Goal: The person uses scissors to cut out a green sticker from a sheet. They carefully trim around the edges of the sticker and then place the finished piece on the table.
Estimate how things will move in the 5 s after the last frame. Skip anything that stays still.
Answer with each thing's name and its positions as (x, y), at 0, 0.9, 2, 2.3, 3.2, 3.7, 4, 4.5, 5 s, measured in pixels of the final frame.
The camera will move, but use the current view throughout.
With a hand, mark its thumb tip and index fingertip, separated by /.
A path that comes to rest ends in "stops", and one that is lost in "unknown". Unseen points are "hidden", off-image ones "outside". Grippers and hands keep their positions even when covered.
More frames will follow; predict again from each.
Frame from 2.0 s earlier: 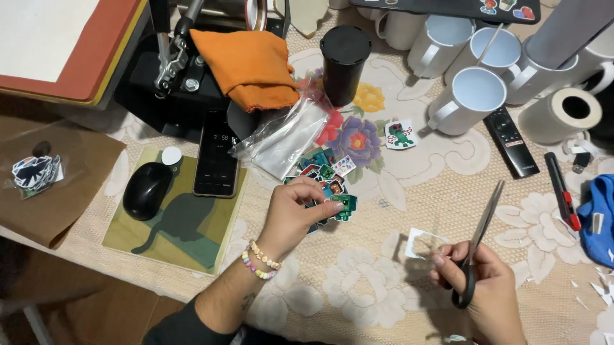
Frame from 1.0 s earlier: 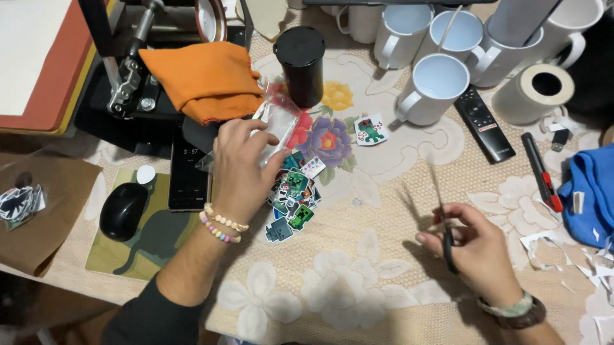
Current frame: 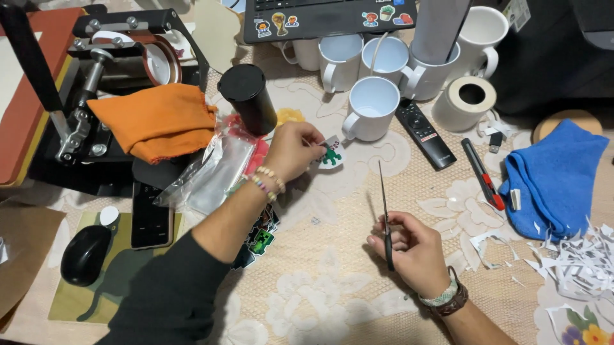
black-handled scissors: (386, 222) (408, 222) (398, 226) (403, 225) (409, 223) (410, 222) (405, 248) (393, 220) (392, 220)
green creeper sticker with red SSS letters: (329, 154) (375, 218) (365, 229) (370, 228) (366, 236) (367, 236) (354, 214) (376, 180) (370, 183)
left hand: (325, 152)/(324, 150) (347, 204)/(366, 220) (359, 219)/(365, 216) (339, 200)/(361, 213) (379, 250)/(369, 245) (376, 241)/(375, 244) (363, 219)/(364, 220) (388, 180)/(380, 203) (384, 179)/(371, 206)
right hand: (370, 242)/(379, 222) (381, 233)/(396, 226) (375, 237)/(387, 230) (379, 234)/(391, 228) (381, 233)/(395, 227) (383, 232)/(397, 226) (372, 258)/(393, 257) (355, 236)/(377, 239) (357, 233)/(376, 237)

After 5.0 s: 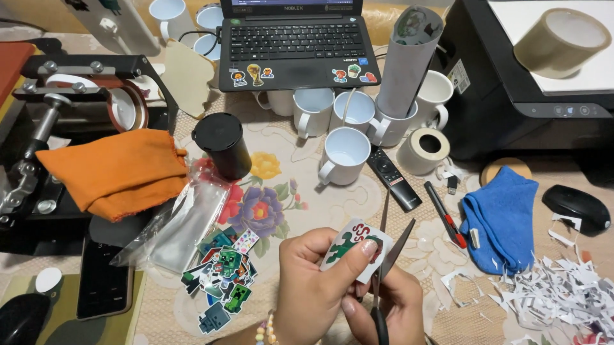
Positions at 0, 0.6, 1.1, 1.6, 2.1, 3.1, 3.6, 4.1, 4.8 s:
black-handled scissors: (377, 280) (376, 278) (383, 279) (385, 279) (388, 284) (377, 299) (374, 305) (374, 304) (385, 296)
green creeper sticker with red SSS letters: (358, 249) (354, 249) (358, 257) (360, 256) (363, 261) (343, 270) (340, 275) (340, 278) (355, 274)
left hand: (370, 242)/(358, 270) (370, 244)/(361, 266) (374, 251)/(369, 263) (380, 255)/(382, 248) (381, 262)/(381, 263) (360, 281)/(350, 281) (355, 292)/(350, 289) (357, 294)/(352, 289) (362, 264)/(359, 270)
right hand: (345, 297)/(362, 298) (342, 295)/(364, 299) (348, 294)/(350, 264) (348, 294)/(351, 268) (353, 298)/(354, 279) (343, 323)/(371, 329) (342, 333)/(371, 332) (346, 327)/(374, 331) (355, 316)/(373, 320)

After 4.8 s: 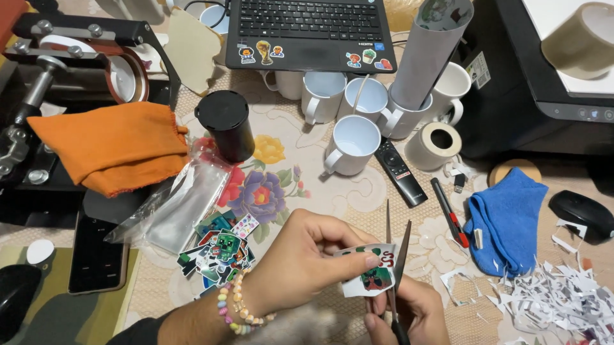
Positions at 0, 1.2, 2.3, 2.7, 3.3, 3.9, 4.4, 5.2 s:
black-handled scissors: (393, 292) (392, 291) (390, 292) (392, 292) (409, 283) (429, 253) (430, 254) (430, 261)
green creeper sticker with red SSS letters: (369, 268) (367, 271) (368, 276) (367, 278) (381, 254) (409, 223) (402, 217) (396, 228)
left hand: (377, 260)/(373, 265) (373, 262)/(360, 267) (373, 269)/(366, 272) (375, 272)/(372, 267) (395, 259)/(393, 255) (422, 226)/(408, 253) (413, 223)/(401, 241) (405, 235)/(394, 248)
right hand: (362, 310)/(379, 315) (360, 309)/(380, 320) (361, 307)/(363, 306) (362, 310)/(367, 308) (373, 297)/(395, 313) (393, 272)/(408, 278) (394, 272)/(411, 279) (394, 285)/(412, 288)

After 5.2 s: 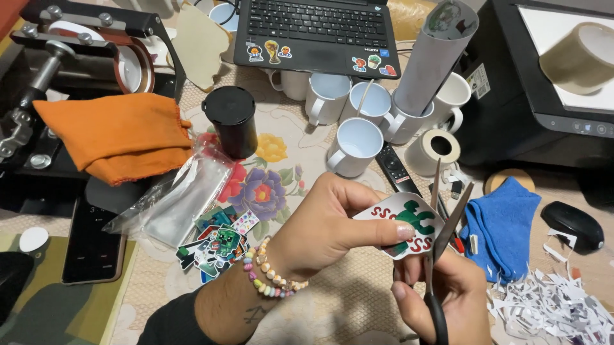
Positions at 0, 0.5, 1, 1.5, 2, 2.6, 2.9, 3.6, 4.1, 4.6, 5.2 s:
black-handled scissors: (431, 261) (430, 285) (428, 281) (439, 273) (442, 266) (435, 280) (431, 276) (422, 238) (423, 236) (426, 236) (431, 242)
green creeper sticker with red SSS letters: (403, 224) (398, 243) (402, 247) (418, 246) (425, 244) (409, 242) (405, 237) (400, 207) stops
left hand: (411, 232)/(400, 244) (406, 256)/(396, 256) (411, 257)/(403, 258) (426, 254)/(428, 254) (438, 251)/(425, 269) (418, 252)/(420, 249) (417, 246)/(415, 252) (414, 214)/(396, 239) (414, 213)/(399, 238) (417, 215)/(407, 232) (415, 218)/(408, 230)
right hand: (395, 283)/(412, 286) (397, 308)/(424, 315) (394, 304)/(418, 309) (402, 292)/(416, 296) (404, 284)/(409, 277) (398, 298)/(415, 308) (395, 294)/(412, 304) (384, 255)/(395, 259) (386, 254)/(397, 261) (387, 251)/(397, 254) (394, 262)/(407, 270)

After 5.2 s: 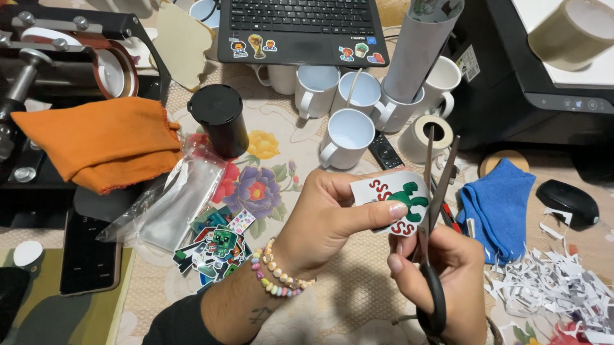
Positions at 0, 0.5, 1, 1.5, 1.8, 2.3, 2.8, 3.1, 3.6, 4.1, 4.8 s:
black-handled scissors: (425, 233) (425, 240) (424, 229) (426, 236) (429, 241) (432, 259) (426, 257) (425, 253) (426, 238) (425, 227) (429, 232)
green creeper sticker with red SSS letters: (393, 201) (387, 203) (393, 203) (390, 203) (388, 206) (385, 214) (386, 217) (385, 215) (393, 209) (399, 208) (404, 200)
left hand: (405, 211)/(400, 223) (397, 213)/(402, 193) (411, 214)/(392, 241) (406, 218)/(396, 233) (397, 222)/(392, 219) (392, 236)/(384, 232) (394, 238)/(385, 233) (396, 234)/(383, 234) (405, 222)/(397, 217) (414, 221)/(412, 212) (410, 214)/(400, 218)
right hand: (389, 255)/(403, 262) (390, 267)/(405, 270) (388, 251)/(404, 257) (390, 259)/(405, 264) (398, 268)/(414, 273) (413, 278)/(432, 298) (405, 283)/(432, 293) (396, 277)/(426, 285) (391, 258)/(411, 265) (389, 251)/(388, 233) (393, 252)/(409, 263)

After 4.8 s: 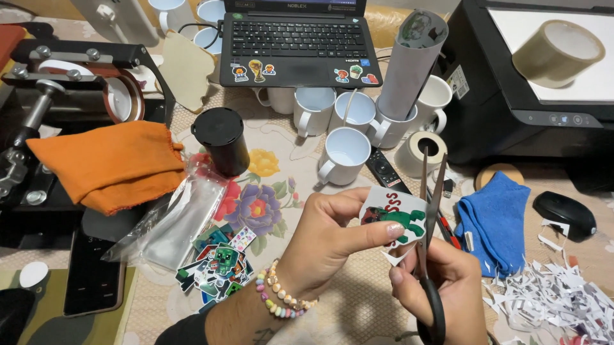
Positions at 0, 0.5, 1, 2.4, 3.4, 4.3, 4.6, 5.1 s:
black-handled scissors: (423, 247) (426, 244) (420, 238) (407, 238) (409, 237) (413, 254) (405, 253) (405, 252)
green creeper sticker with red SSS letters: (395, 218) (400, 209) (391, 198) (395, 207) (393, 202) (402, 208) (394, 207) (396, 208)
left hand: (402, 230)/(392, 234) (408, 229)/(403, 240) (396, 217)/(392, 231) (390, 215)/(375, 233) (389, 211)/(368, 229) (402, 224)/(390, 239) (398, 218)/(385, 249) (399, 220)/(383, 251)
right hand: (389, 268)/(405, 278) (392, 259)/(406, 275) (386, 253)/(398, 266) (370, 253)/(387, 265) (374, 251)/(391, 266) (380, 275)/(399, 284) (372, 272)/(390, 278) (373, 268)/(392, 276)

